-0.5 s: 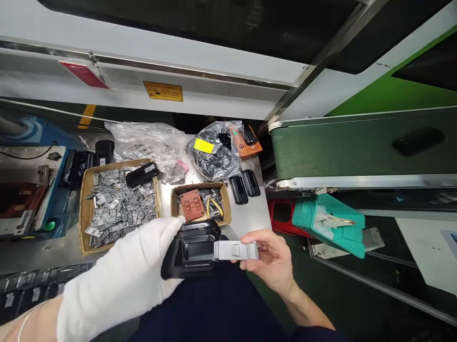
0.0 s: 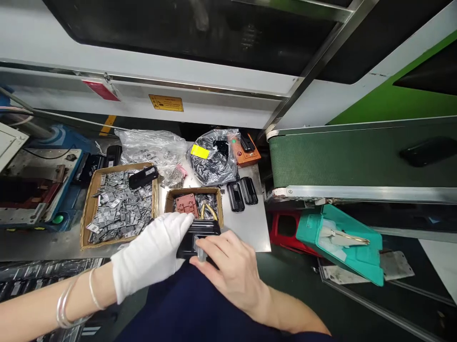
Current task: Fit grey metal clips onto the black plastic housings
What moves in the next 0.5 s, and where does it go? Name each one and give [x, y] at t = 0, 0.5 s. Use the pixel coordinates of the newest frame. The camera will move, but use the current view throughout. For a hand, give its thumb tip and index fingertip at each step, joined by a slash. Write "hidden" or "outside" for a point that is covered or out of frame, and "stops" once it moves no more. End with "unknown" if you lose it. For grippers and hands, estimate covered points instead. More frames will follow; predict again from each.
black plastic housing: [196, 239] [192, 218]
right hand: [194, 255]/[197, 243] [203, 222]/[200, 216]

